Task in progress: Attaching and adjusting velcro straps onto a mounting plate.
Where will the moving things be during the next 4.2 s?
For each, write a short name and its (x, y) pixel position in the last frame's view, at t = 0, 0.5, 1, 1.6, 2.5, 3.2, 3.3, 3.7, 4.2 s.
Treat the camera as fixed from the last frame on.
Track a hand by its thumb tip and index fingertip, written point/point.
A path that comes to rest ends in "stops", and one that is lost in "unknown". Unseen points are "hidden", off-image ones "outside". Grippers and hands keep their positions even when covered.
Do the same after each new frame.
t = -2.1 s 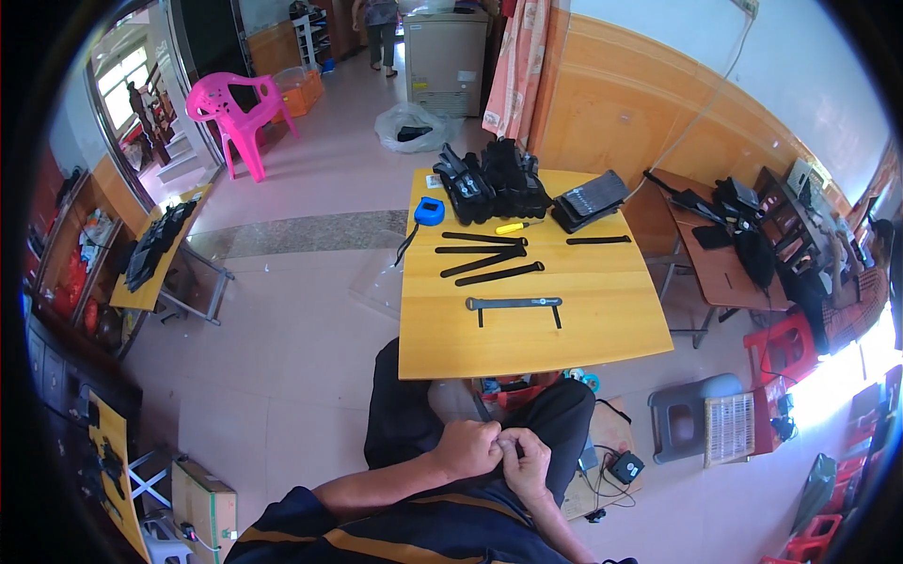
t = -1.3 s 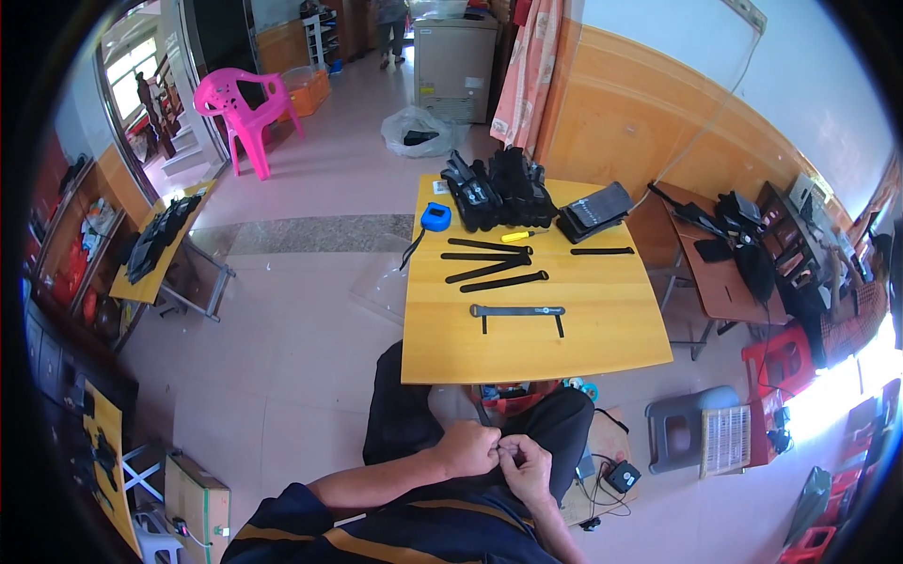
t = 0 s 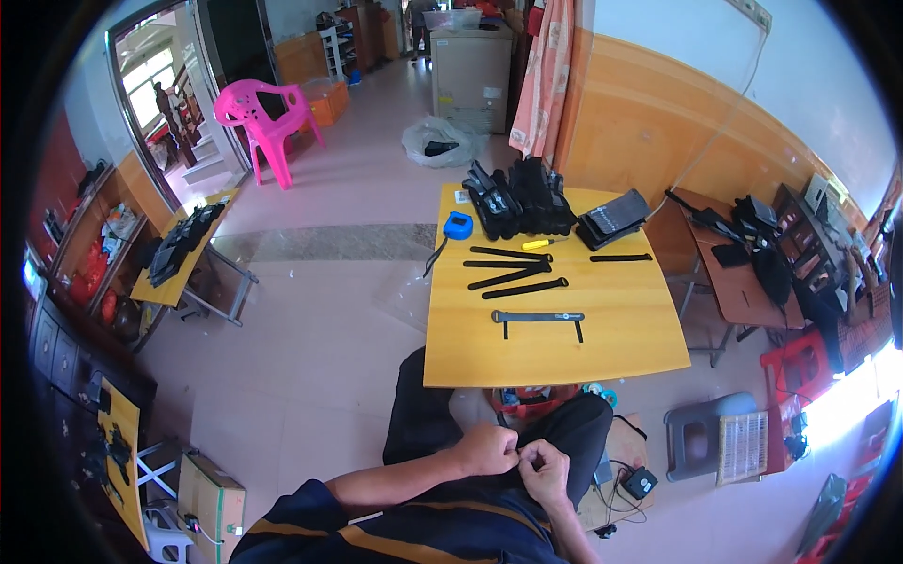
grey velcro strap stack with logo: (504, 423) (509, 431) (527, 424) (531, 437) (526, 441) (503, 440) (500, 441) (508, 439) (506, 418)
left hand: (516, 456)/(506, 453) (515, 455)/(507, 456) (521, 438)/(520, 436) (525, 440)/(524, 440) (517, 440)/(513, 445) (495, 435)/(495, 437) (494, 436)/(494, 439) (499, 437)/(495, 438) (501, 442)/(487, 442)
right hand: (524, 456)/(525, 457) (526, 455)/(532, 461) (534, 442)/(544, 443) (535, 439)/(543, 442) (531, 448)/(535, 448) (509, 441)/(517, 445) (506, 440)/(514, 444) (509, 444)/(518, 448) (505, 437)/(493, 453)

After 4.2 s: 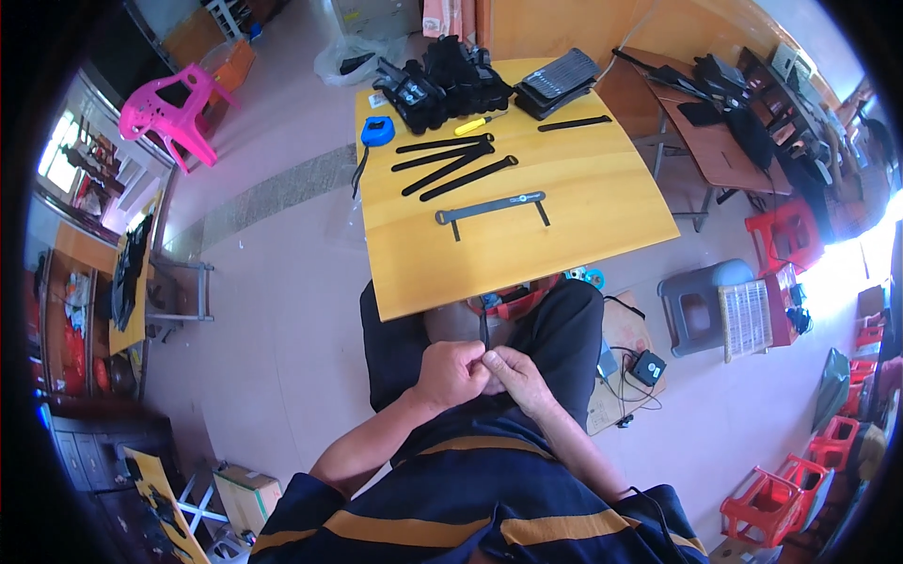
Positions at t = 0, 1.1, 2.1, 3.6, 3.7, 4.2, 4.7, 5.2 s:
grey velcro strap stack with logo: (484, 330) (602, 351) (591, 368) (573, 346) (570, 347) (560, 342) (541, 389) (528, 386)
black velcro strap: hidden (498, 275) (645, 70) (581, 139) stops
left hand: (485, 359)/(470, 364) (415, 220)/(417, 221) (628, 63)/(619, 66) (602, 179)/(583, 140) (600, 174)/(579, 135) (592, 309)/(598, 289) (541, 403)/(549, 381) (530, 399)/(539, 377)
right hand: (489, 352)/(481, 371) (665, 374)/(647, 403) (644, 391)/(627, 419) (618, 369)/(606, 394) (615, 367)/(603, 393) (588, 352)/(578, 380) (553, 381)/(552, 413) (540, 385)/(536, 393)

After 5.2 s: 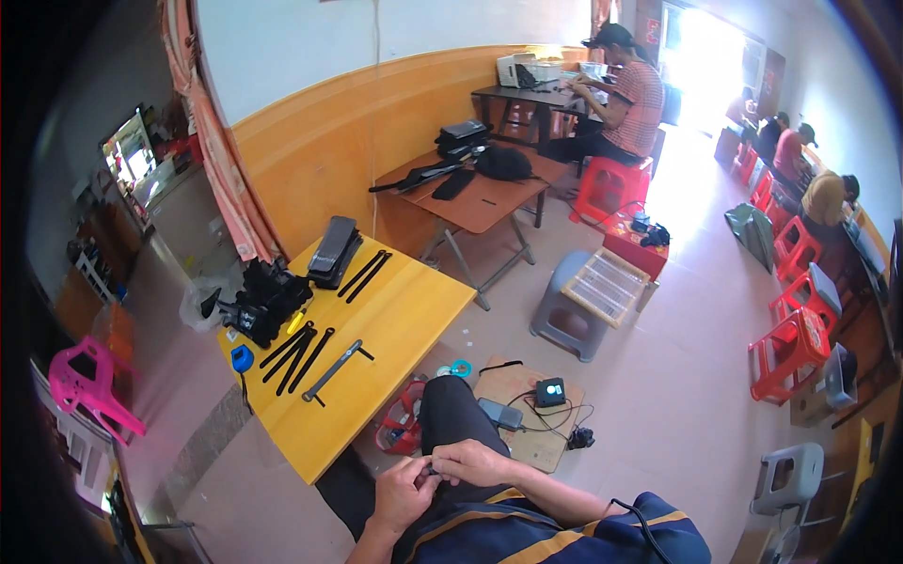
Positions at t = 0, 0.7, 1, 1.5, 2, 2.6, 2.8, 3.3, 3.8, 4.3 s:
grey velcro strap stack with logo: (429, 470) (425, 465) (415, 463) (394, 453) (403, 465) (396, 457) (398, 453) (413, 454) stops
left hand: (439, 478)/(433, 459) (428, 473)/(423, 460) (419, 469)/(412, 455) (411, 470)/(405, 471) (419, 485)/(412, 485) (397, 469)/(394, 468) (400, 464)/(398, 466) (404, 456)/(409, 460) (407, 460)/(409, 464) (410, 465)/(411, 467)
right hand: (434, 463)/(442, 471) (427, 462)/(432, 469) (419, 460)/(424, 467) (414, 463)/(418, 467) (420, 476)/(426, 477) (405, 458)/(411, 463) (406, 456)/(413, 461) (413, 447)/(419, 453) (408, 449)/(417, 458) (409, 457)/(415, 460)

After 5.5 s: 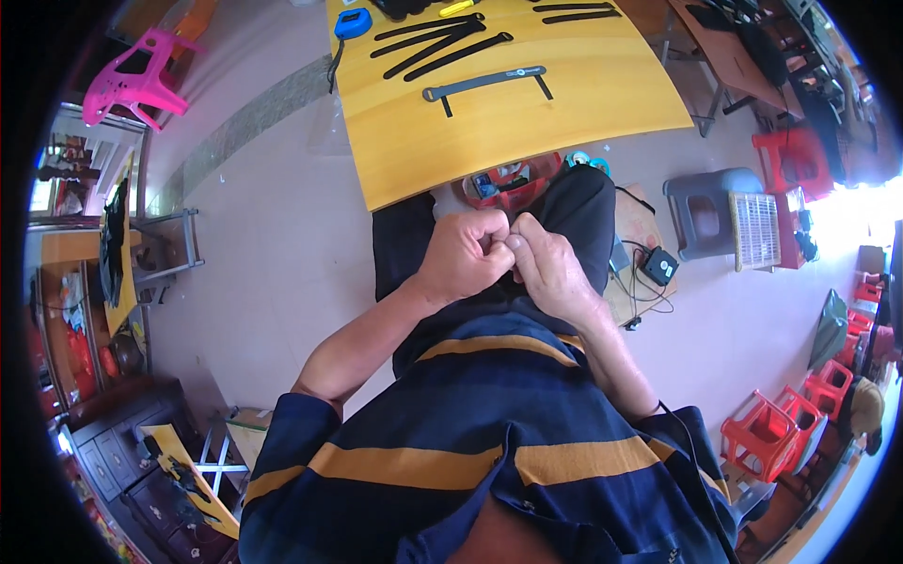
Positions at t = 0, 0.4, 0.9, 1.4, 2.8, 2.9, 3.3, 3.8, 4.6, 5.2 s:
grey velcro strap stack with logo: (508, 237) (512, 242) (520, 221) (564, 239) (591, 270) (592, 262) (579, 251) (574, 236) (506, 220) (512, 221)
black velcro strap: hidden hidden hidden (546, 226) (581, 33) (581, 38) (588, 39) (601, 36) stops
left hand: (504, 248)/(489, 252) (501, 246)/(501, 248) (538, 259)/(529, 244) (535, 219)/(520, 232) (553, 31)/(550, 38) (544, 39)/(541, 45) (540, 41)/(528, 47) (586, 187)/(571, 180) (524, 271)/(512, 269) (508, 276)/(498, 275)
right hand: (509, 239)/(518, 248) (520, 238)/(525, 245) (547, 236)/(542, 247) (596, 236)/(586, 255) (648, 282)/(641, 293) (649, 275)/(642, 287) (635, 262)/(628, 273) (611, 233)/(607, 251) (527, 258)/(531, 268) (518, 266)/(522, 272)

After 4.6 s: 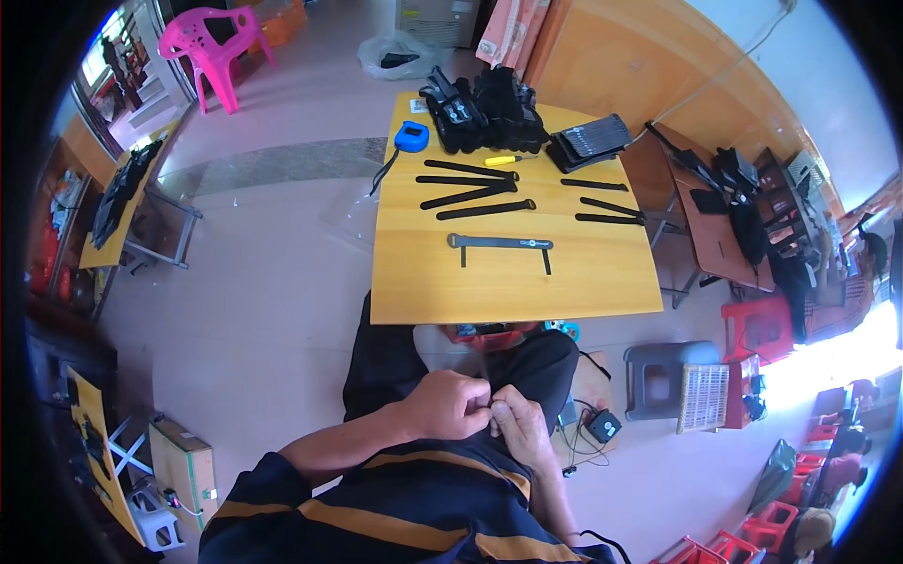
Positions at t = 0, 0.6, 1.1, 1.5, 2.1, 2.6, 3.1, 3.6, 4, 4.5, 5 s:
left hand: (487, 415)/(478, 410) (472, 415)/(464, 412) (472, 416)/(468, 412) (468, 417)/(460, 417) (470, 410)/(464, 410) (464, 412)/(459, 412) (466, 413)/(461, 414) (468, 419)/(459, 420) (470, 412)/(460, 413) (468, 411)/(460, 413) (467, 422)/(458, 423)
right hand: (492, 405)/(493, 413) (483, 409)/(485, 415) (482, 409)/(487, 413) (475, 411)/(479, 417) (487, 402)/(483, 415) (483, 410)/(485, 414) (482, 413)/(485, 417) (483, 416)/(486, 419) (483, 412)/(486, 413) (480, 411)/(483, 411) (479, 420)/(481, 421)

